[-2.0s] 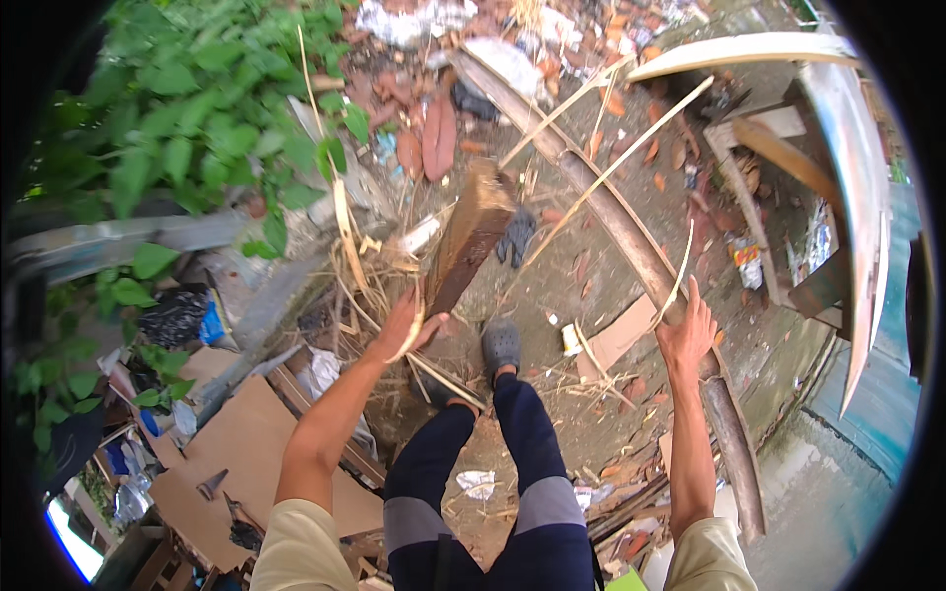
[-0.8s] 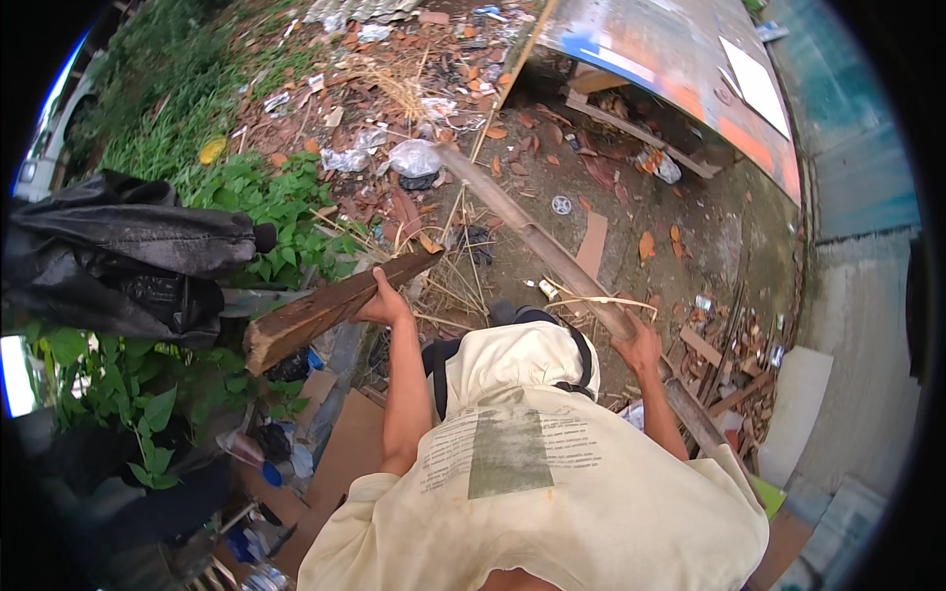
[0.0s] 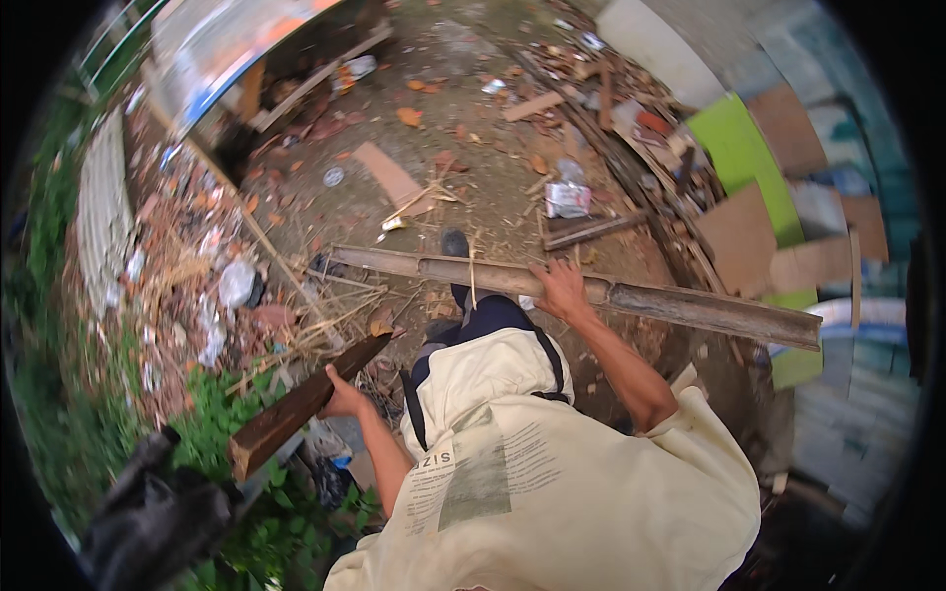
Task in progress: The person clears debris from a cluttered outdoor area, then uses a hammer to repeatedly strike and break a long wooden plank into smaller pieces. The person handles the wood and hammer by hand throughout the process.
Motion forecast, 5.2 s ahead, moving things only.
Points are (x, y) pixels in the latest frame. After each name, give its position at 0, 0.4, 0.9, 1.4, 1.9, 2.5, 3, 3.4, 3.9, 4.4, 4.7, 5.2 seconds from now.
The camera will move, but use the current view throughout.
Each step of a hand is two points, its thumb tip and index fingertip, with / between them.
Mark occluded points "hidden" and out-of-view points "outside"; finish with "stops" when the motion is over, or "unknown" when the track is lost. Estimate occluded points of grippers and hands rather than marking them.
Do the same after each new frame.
dark wooden beam: (313, 396) (370, 331) (506, 294) (599, 245) (572, 249) (562, 273) (604, 238) (648, 236) (644, 225) (536, 223) (571, 247) (642, 262)
long split bamboo pole: (569, 287) (587, 321) (689, 229) (641, 182) stops
white and red printed wrapper: (566, 199) (566, 199) (566, 199) (566, 199) (566, 199) (566, 199) (566, 199) (566, 199) (566, 199) (471, 242) (451, 244) (451, 244)
dry yellow-brown leaf: (392, 287) (442, 277) (519, 249) (581, 259) (593, 256) stops
left hand: (326, 365)/(313, 399) (367, 317)/(340, 337) (504, 285)/(477, 300) (613, 234)/(573, 234) (581, 233)/(540, 246) (560, 260)/(539, 281) (601, 228)/(586, 244) (649, 226)/(637, 244) (637, 222)/(628, 242) (524, 222)/(520, 229) (573, 245)/(554, 265) (648, 264)/(628, 274)
right hand: (539, 303)/(533, 266) (606, 327)/(624, 294) (725, 234)/(741, 217) (656, 262)/(651, 240) (687, 249)/(681, 241) (621, 189)/(621, 189) (663, 244)/(655, 221) (703, 273)/(705, 265) (689, 259)/(693, 250) (593, 256)/(588, 243) (624, 285)/(625, 276) (676, 305)/(678, 308)

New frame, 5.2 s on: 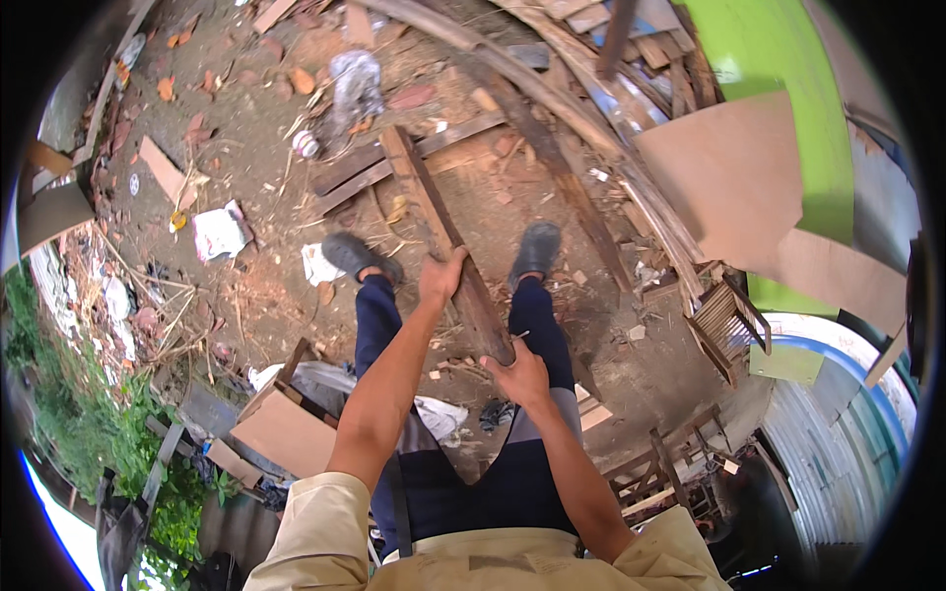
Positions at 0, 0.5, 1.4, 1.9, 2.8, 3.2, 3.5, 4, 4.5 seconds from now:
dark wooden beam: (448, 247) (559, 267) (543, 269) (515, 279) (484, 346) (431, 344) (419, 375) (420, 321) (418, 318)
left hand: (466, 248)/(438, 256) (545, 278)/(512, 276) (512, 375)/(518, 383) (492, 375)/(486, 379) (443, 407)/(430, 403) (434, 419)/(431, 414) (435, 439)/(436, 434) (402, 479)/(403, 480) (386, 488)/(386, 492)
right hand: (484, 362)/(510, 349) (587, 370)/(603, 352) (570, 338)/(577, 333) (565, 331)/(571, 318) (519, 357)/(527, 344) (473, 351)/(482, 328) (440, 390)/(441, 376) (464, 346)/(465, 330) (470, 354)/(464, 326)

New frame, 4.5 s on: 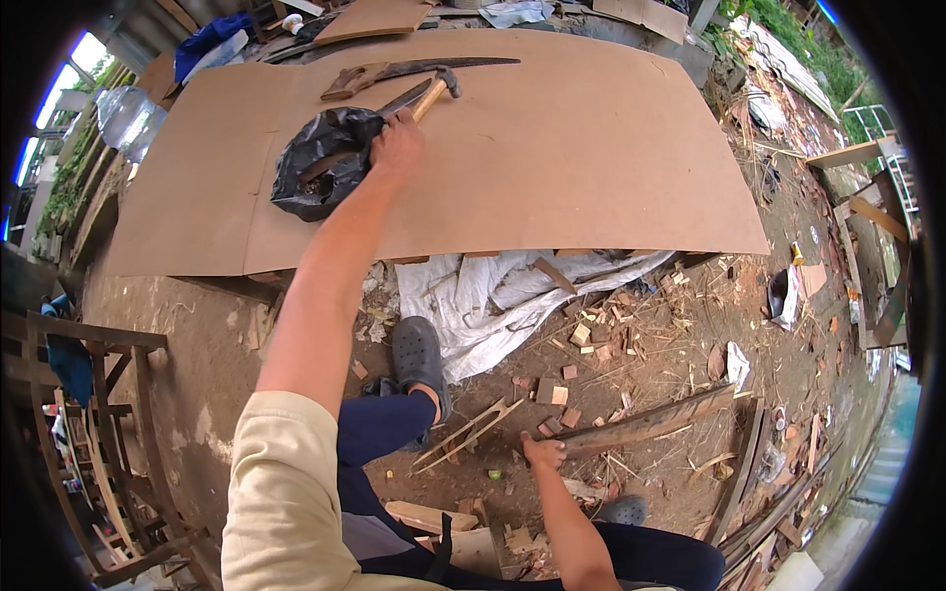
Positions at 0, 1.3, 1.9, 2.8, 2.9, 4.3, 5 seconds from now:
dark wooden beam: (643, 426) (648, 467) (649, 428) (633, 429) (640, 446) (691, 510) (703, 514)
claw hammer with wooden handle: (424, 102) (658, 520) outside outside outside outside outside
left hand: (414, 131)/(399, 118) (635, 505)/(618, 508) (545, 469)/(545, 438) (542, 479)/(531, 469) (551, 486)/(540, 479) (644, 534)/(650, 554) (662, 568)/(644, 559)
right hand: (521, 434)/(565, 446) (640, 508)/(630, 505) outside outside outside outside outside

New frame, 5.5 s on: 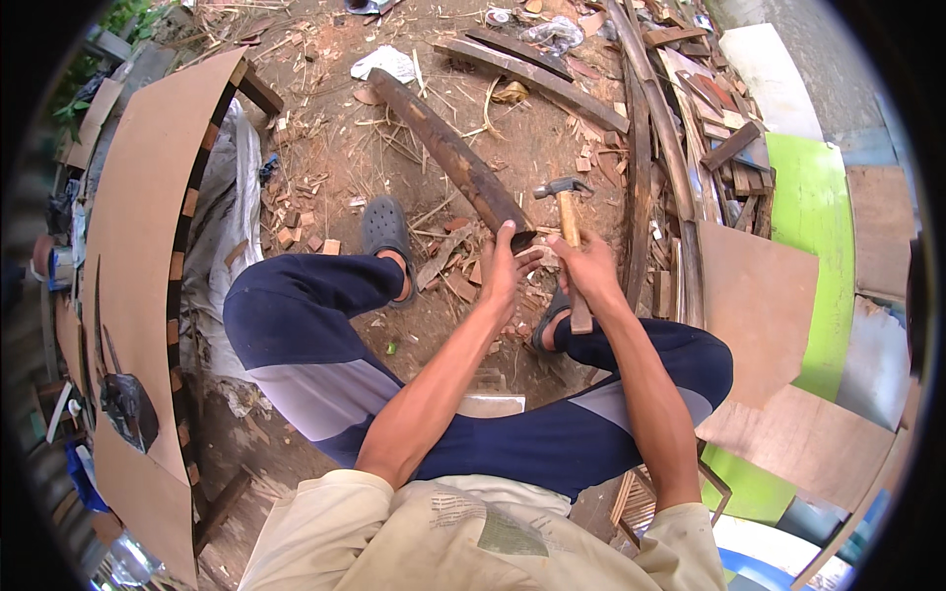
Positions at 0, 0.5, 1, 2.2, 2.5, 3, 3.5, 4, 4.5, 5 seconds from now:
dark wooden beam: (451, 152) (448, 169) (469, 169) (587, 230) (576, 240) (577, 253) (574, 254) (574, 247) (589, 260) (581, 264)
claw hammer with wooden handle: (571, 236) (526, 222) (558, 202) (741, 284) (735, 325) (717, 379) (678, 370) (675, 347) (684, 336) (684, 331)
left hand: (506, 222)/(522, 234) (476, 241)/(506, 249) (514, 259)/(484, 256) (504, 213)/(522, 168) (510, 234)/(524, 203) (542, 242)/(553, 233) (549, 248)/(561, 241) (533, 246)/(548, 233) (540, 250)/(551, 225) (538, 256)/(544, 224)
right hand: (550, 236)/(562, 244) (485, 237)/(514, 252) (528, 232)/(558, 216) (727, 273)/(721, 280) (737, 309)/(723, 308) (726, 362)/(710, 362) (676, 360)/(666, 369) (671, 339)/(665, 354) (682, 328)/(675, 343) (679, 330)/(671, 341)

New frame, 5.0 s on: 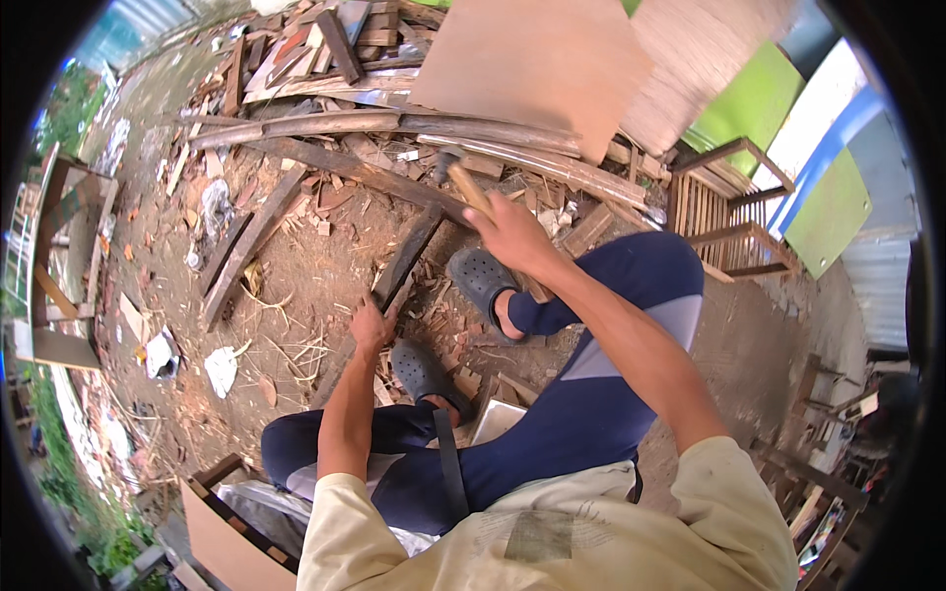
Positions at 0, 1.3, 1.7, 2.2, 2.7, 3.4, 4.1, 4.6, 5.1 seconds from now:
dark wooden beam: (375, 307) (340, 325) (340, 325) (340, 325) (340, 325) (368, 310) stops
claw hammer with wooden handle: (476, 199) (477, 237) (408, 214) (417, 318) (483, 220) (469, 226) (462, 219) (464, 229) (464, 218)
left hand: (392, 306)/(366, 289) (296, 308)/(330, 298) (246, 297)/(286, 231) (274, 290)/(334, 226) (327, 293)/(321, 292) (415, 336)/(361, 316) (417, 342)/(362, 322) unknown
right hand: (467, 213)/(487, 216) (464, 240)/(479, 247) (393, 238)/(413, 241) (410, 337)/(426, 319) (467, 236)/(484, 235) (462, 236)/(477, 234) (446, 230)/(464, 230) (456, 232)/(473, 233) (461, 228)/(478, 228)

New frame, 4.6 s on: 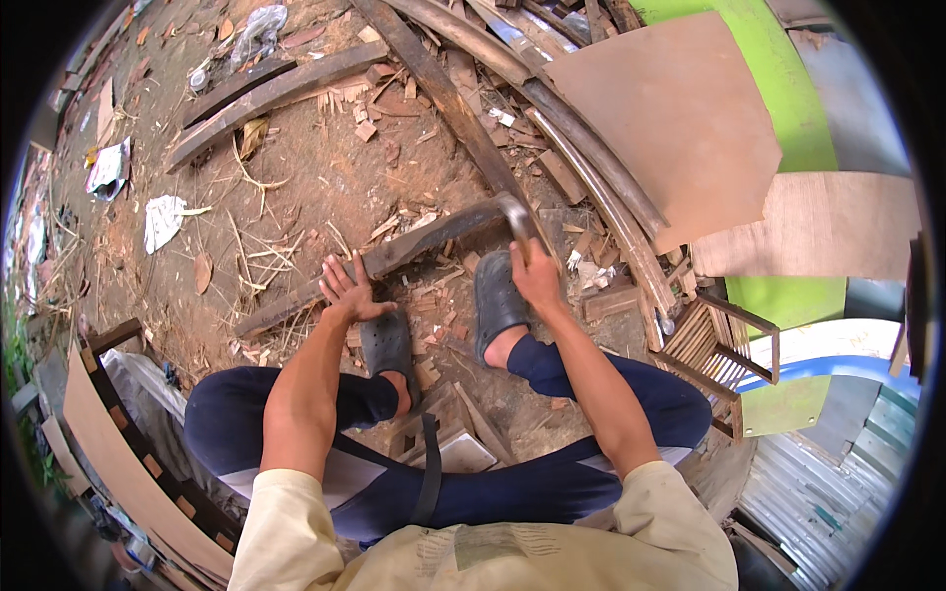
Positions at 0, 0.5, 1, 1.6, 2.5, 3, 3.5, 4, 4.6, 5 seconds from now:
dark wooden beam: (374, 263) (375, 263) hidden hidden (374, 255) (395, 267) (407, 255) (387, 262) (380, 259) (385, 268)
claw hammer with wooden handle: (523, 241) (526, 227) (526, 225) (517, 248) (610, 286) (624, 281) (588, 291) (487, 283) (461, 242) (464, 254)
right hand: (516, 240)/(527, 248) (518, 234)/(530, 244) (518, 231)/(525, 237) (513, 248)/(523, 254) (612, 307)/(627, 311) (622, 299)/(632, 310) (585, 308)/(602, 315) (477, 294)/(491, 294) (445, 253)/(462, 259) (452, 269)/(466, 272)

